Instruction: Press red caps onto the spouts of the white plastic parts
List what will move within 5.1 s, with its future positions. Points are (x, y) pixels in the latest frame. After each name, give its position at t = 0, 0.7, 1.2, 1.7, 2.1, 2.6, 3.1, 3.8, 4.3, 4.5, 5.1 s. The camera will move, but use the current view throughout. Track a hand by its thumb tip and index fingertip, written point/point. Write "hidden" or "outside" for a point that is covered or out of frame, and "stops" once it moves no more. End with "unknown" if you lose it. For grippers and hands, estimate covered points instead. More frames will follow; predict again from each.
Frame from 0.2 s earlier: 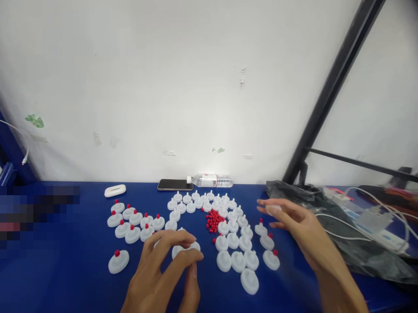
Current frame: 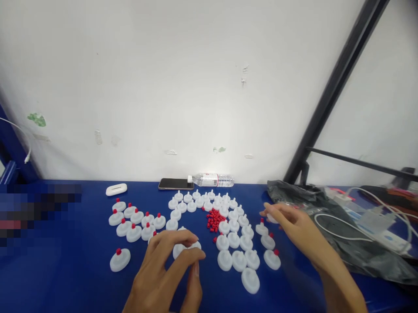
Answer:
white spouted part with red cap: (272, 217) (267, 221) (268, 224) (270, 226) (266, 229) stops
white spouted plastic part: (195, 247) (195, 247) (195, 247) (195, 247) (195, 247) (195, 247) (195, 247) (209, 272) (199, 261) (197, 255) (200, 251)
left hand: (184, 258)/(203, 260) (188, 258)/(205, 258) (189, 259)/(207, 261) (188, 259)/(206, 261) (187, 254)/(194, 240) (209, 273)/(200, 221) (190, 266)/(201, 238) (196, 277)/(213, 269) (192, 265)/(205, 251) (194, 260)/(199, 240) (200, 258)/(201, 229)
right hand: (265, 205)/(262, 215) (262, 212)/(260, 219) (257, 214)/(259, 226) (264, 214)/(262, 220) (265, 221)/(262, 226) (264, 224)/(262, 228) (260, 209)/(258, 212) (216, 240)/(208, 239) (215, 233)/(205, 233) (211, 237)/(208, 233) (210, 254)/(216, 241)

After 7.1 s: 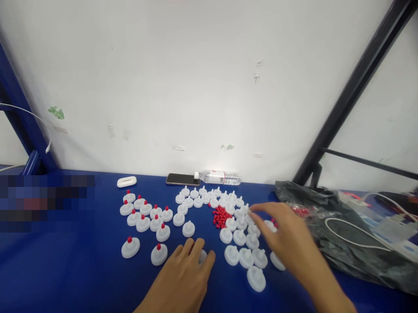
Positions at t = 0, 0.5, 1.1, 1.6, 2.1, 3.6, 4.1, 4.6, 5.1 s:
white spouted plastic part: (202, 256) (203, 257) (192, 240) (200, 247) (212, 255) (293, 229) (293, 251) stops
white spouted plastic part: (189, 229) (189, 229) (189, 229) (189, 229) (189, 229) (192, 228) (195, 229) (218, 254) (212, 258)
small red cap: hidden hidden hidden (211, 234) hidden hidden hidden (297, 245) (297, 245)
left hand: (195, 272)/(213, 256) (194, 281)/(213, 250) (184, 242)/(202, 223) (198, 248)/(208, 218) (209, 258)/(225, 234) (185, 253)/(199, 237) (188, 259)/(202, 247) (203, 275)/(217, 275) (200, 271)/(210, 245)
right hand: (253, 214)/(250, 211) (221, 230)/(215, 231) (205, 234)/(199, 233) (205, 235)/(202, 224) (214, 249)/(217, 243) (294, 217)/(291, 217) (294, 241)/(290, 242) (233, 243)/(221, 238) (221, 229)/(212, 234)

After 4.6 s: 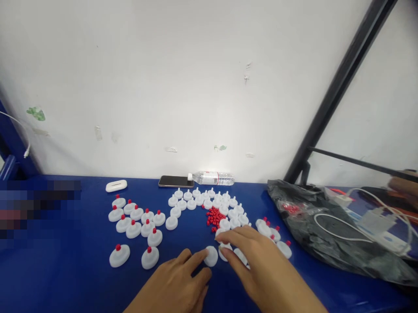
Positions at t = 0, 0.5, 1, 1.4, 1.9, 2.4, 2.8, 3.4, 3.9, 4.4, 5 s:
white spouted plastic part: (210, 256) (204, 260) (214, 281) (192, 243) (193, 244) (192, 241) (198, 239) (196, 241) (196, 241) (239, 216) (294, 229)
left hand: (196, 279)/(210, 277) (193, 275)/(203, 247) (201, 290)/(208, 273) (186, 248)/(196, 231) (189, 250)/(194, 242) (192, 248)/(193, 235) (189, 244)/(194, 229) (188, 248)/(195, 232) (181, 253)/(194, 234) (187, 248)/(193, 222) (184, 256)/(189, 231)
right hand: (225, 243)/(213, 239) (214, 230)/(205, 235) (205, 238)/(190, 235) (207, 228)/(194, 216) (202, 229)/(192, 225) (203, 227)/(198, 221) (185, 236)/(174, 234) (185, 246)/(175, 229) (190, 251)/(176, 240) (231, 208)/(227, 215) (294, 217)/(290, 220)

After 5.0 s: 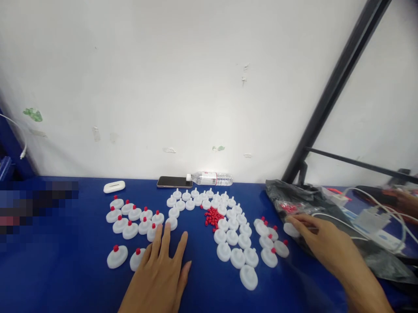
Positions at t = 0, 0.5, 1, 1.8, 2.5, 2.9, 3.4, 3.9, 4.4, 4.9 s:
white spouted plastic part: (291, 230) (278, 231) stops
white spouted plastic part: (172, 223) (195, 247) (196, 251) (194, 256) (192, 251) (191, 240) (197, 244) (200, 239) (189, 249) (188, 250)
left hand: (181, 257)/(187, 233) (192, 262)/(200, 264) (185, 268)/(202, 249) (174, 273)/(202, 257) (168, 270)/(201, 254) (182, 255)/(205, 244) (188, 262)/(209, 252) (182, 263)/(202, 242) (211, 283)/(203, 224) (206, 283)/(199, 225)
right hand: (291, 218)/(288, 221) (279, 213)/(278, 215) (211, 234)/(203, 228) (205, 234)/(194, 231) (203, 239)/(197, 239) (204, 236)/(205, 234) (209, 263)/(195, 230) (198, 257)/(194, 230) (182, 297)/(183, 253) (182, 294)/(188, 239)

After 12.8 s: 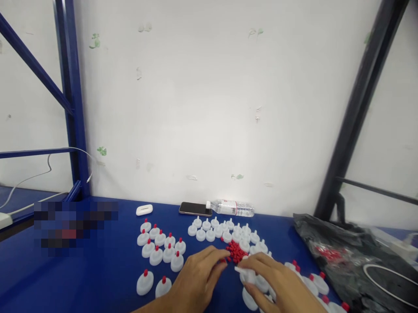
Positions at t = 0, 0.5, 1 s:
left hand: (222, 263)/(233, 259) (226, 271)/(240, 267) (229, 277)/(239, 274)

